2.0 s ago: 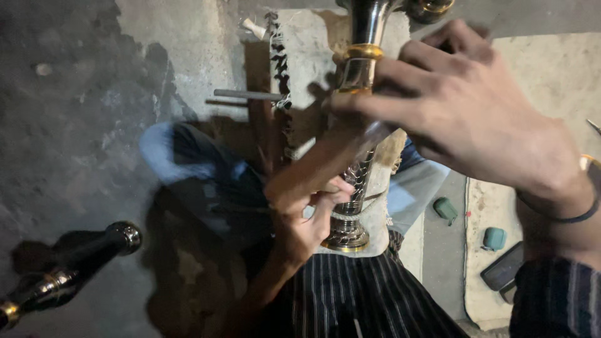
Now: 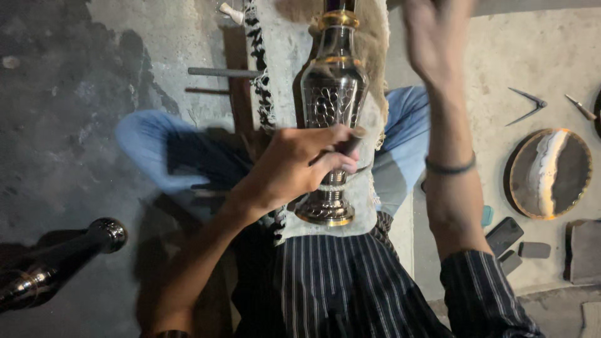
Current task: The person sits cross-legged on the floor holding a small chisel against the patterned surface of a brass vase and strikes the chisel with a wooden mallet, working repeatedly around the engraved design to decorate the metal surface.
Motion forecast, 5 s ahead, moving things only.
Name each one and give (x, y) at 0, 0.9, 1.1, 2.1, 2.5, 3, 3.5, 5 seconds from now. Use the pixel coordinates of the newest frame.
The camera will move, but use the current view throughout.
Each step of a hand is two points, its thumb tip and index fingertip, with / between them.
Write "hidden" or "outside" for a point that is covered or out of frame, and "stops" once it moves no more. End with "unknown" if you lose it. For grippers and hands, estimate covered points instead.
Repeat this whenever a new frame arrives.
small metal chisel: (349, 146) (387, 155) (389, 161) (391, 165) (381, 155) (345, 152) (308, 168) (313, 147)
wooden mallet stick: hidden (466, 162) (504, 157) (518, 165) (484, 139) (459, 36) (271, 153) hidden
left hand: (353, 160)/(362, 135) (366, 172)/(388, 147) (368, 174)/(394, 151) (363, 165)/(395, 151) (357, 160)/(380, 148) (324, 182)/(344, 149) (313, 164)/(314, 169) (327, 161)/(323, 151)
right hand: outside (433, 176)/(455, 134) (438, 179)/(481, 141) (447, 181)/(478, 148) (444, 154)/(458, 133) (392, 94)/outside (367, 106)/(277, 98) unknown

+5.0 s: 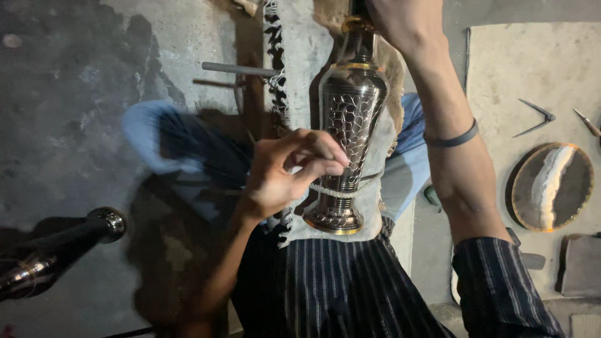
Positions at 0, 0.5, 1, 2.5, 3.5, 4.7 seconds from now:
small metal chisel: (324, 150) (347, 145) (336, 144) (328, 162) (315, 160) (347, 150)
wooden mallet stick: hidden (466, 37) (440, 55) (365, 38) (290, 63) (380, 116)
left hand: (337, 166)/(333, 155) (341, 149)/(356, 139) (338, 154)/(345, 153) (330, 170)/(333, 172) (325, 162)/(322, 162) (341, 152)/(350, 148)

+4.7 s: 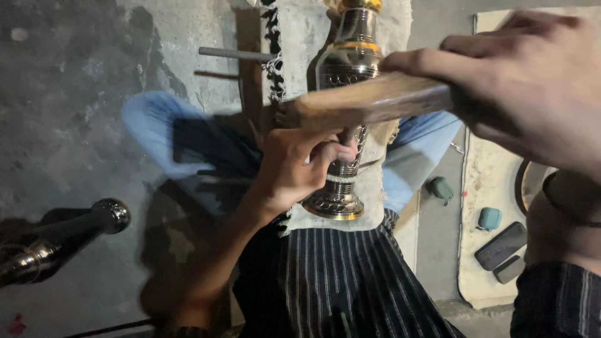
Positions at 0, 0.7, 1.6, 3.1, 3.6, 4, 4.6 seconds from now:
small metal chisel: (347, 137) (386, 158) (369, 199) (384, 154) (391, 172) (384, 185) (396, 167)
wooden mallet stick: (380, 100) (529, 148) (526, 235) (486, 166) (520, 207) (452, 213) (466, 189)
left hand: (341, 139)/(350, 135) (353, 154)/(388, 150) (345, 171)/(377, 191) (370, 162)/(390, 155) (370, 171)/(405, 166) (357, 173)/(394, 181) (371, 170)/(404, 163)
right hand: (436, 107)/(389, 49) (460, 160)/(483, 148) (451, 191)/(467, 196) (453, 176)/(500, 138) (450, 197)/(493, 182) (429, 199)/(467, 191) (423, 191)/(453, 178)

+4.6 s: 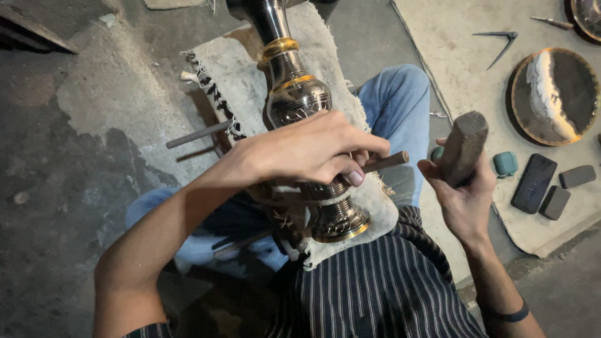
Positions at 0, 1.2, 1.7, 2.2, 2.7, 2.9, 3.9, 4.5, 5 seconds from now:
small metal chisel: (383, 163) (346, 154) (342, 157) (313, 168) (319, 169) (362, 159) (355, 159) (304, 170) (291, 195)
wooden mallet stick: (463, 150) (515, 43) (455, 43) (305, 107) (387, 90) (411, 120) (464, 96) (298, 123) (245, 154)
left hand: (363, 176)/(389, 156) (334, 166)/(342, 151) (331, 168)/(338, 149) (318, 178)/(322, 172) (324, 179)/(327, 174) (346, 170)/(360, 147) (335, 168)/(350, 149) (314, 171)/(314, 171) (308, 189)/(305, 188)
right hand: (424, 170)/(446, 145) (447, 105)/(464, 51) (417, 118)/(418, 61) (376, 102)/(331, 82) (391, 123)/(387, 81) (395, 145)/(407, 115) (438, 116)/(449, 61) (352, 77)/(287, 74) (297, 88)/(234, 114)

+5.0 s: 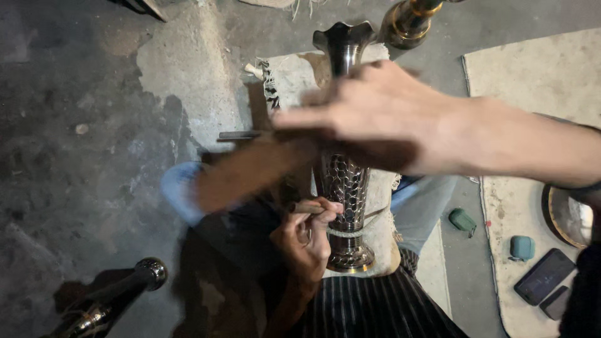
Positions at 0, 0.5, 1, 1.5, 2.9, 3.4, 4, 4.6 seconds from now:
small metal chisel: (308, 208) (297, 205) (262, 171) (267, 166) (290, 172) (336, 131) (342, 128) (362, 128)
wooden mallet stick: (282, 161) (277, 112) (388, 27) (342, 14) (289, 95) (504, 29) (366, 85) (408, 95)
engraved brass vase with gold bands: (344, 167) (344, 167) (340, 151) (343, 154) (348, 158) stops
left hand: (326, 209)/(323, 207) (312, 211)/(303, 206) (279, 177)/(268, 170) (290, 179)/(276, 163) (314, 182)/(301, 171) (346, 140)/(345, 135) (356, 140)/(350, 129) (355, 144)/(362, 117)
right hand: (347, 120)/(284, 124) (361, 96)/(325, 81) (358, 14)/outside (329, 28)/outside (347, 94)/(320, 55) (454, 81)/(481, 55) (433, 82)/(393, 41) (447, 115)/(423, 60)

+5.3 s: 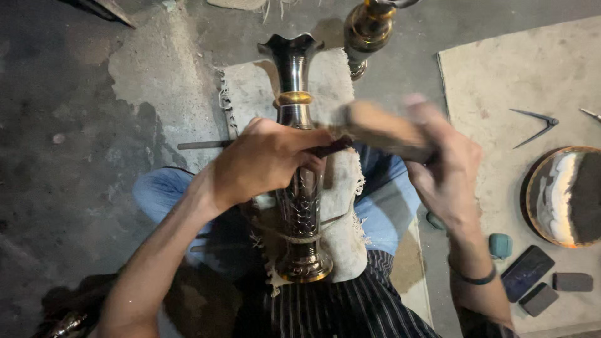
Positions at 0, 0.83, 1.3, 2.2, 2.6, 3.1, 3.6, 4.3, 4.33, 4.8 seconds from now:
small metal chisel: (331, 147) (286, 130) (318, 124) (280, 150) (310, 142) (349, 150) (323, 155) (306, 140) (307, 139) (284, 149)
wooden mallet stick: (393, 133) (413, 145) (499, 59) (254, 90) (350, 85) (433, 126) (428, 158) (491, 51) (473, 57) (257, 78)
left hand: (314, 155)/(342, 136) (300, 147)/(298, 134) (315, 141)/(317, 128) (294, 154)/(291, 151) (310, 153)/(312, 138) (330, 155)/(344, 142) (333, 164)/(344, 156) (308, 151)/(313, 141) (308, 150)/(313, 142) (297, 154)/(294, 155)
right hand: (402, 149)/(412, 112) (390, 158)/(404, 143) (421, 85)/(448, 75) (378, 67)/(319, 52) (404, 97)/(383, 36) (429, 147)/(445, 91) (414, 175)/(436, 153) (428, 79)/(457, 10) (420, 89)/(424, 22) (370, 87)/(328, 67)

